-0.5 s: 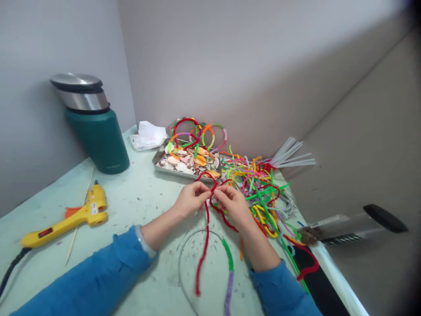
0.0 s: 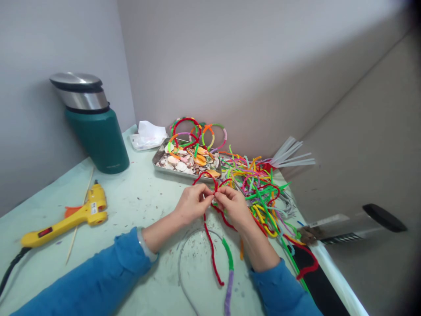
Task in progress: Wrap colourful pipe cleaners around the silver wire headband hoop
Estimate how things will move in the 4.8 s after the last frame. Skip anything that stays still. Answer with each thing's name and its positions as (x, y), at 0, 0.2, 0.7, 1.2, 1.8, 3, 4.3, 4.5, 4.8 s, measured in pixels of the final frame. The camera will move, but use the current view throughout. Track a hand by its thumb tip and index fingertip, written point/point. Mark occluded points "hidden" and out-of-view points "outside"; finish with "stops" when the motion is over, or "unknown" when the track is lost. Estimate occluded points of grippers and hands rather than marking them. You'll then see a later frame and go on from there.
left hand: (212, 196)/(211, 200) (213, 194)/(212, 194) (215, 192)/(213, 192) (216, 193)/(213, 193) (211, 189)/(207, 190) (216, 196)/(213, 195) (220, 199)/(218, 199) (220, 200)/(215, 203) (220, 200)/(213, 203)
right hand: (215, 193)/(216, 196) (215, 195)/(216, 197) (213, 198)/(214, 202) (218, 200)/(218, 204) (214, 196)/(209, 201) (216, 193)/(217, 200) (214, 196)/(213, 197) (217, 195)/(214, 197) (218, 196)/(216, 199)

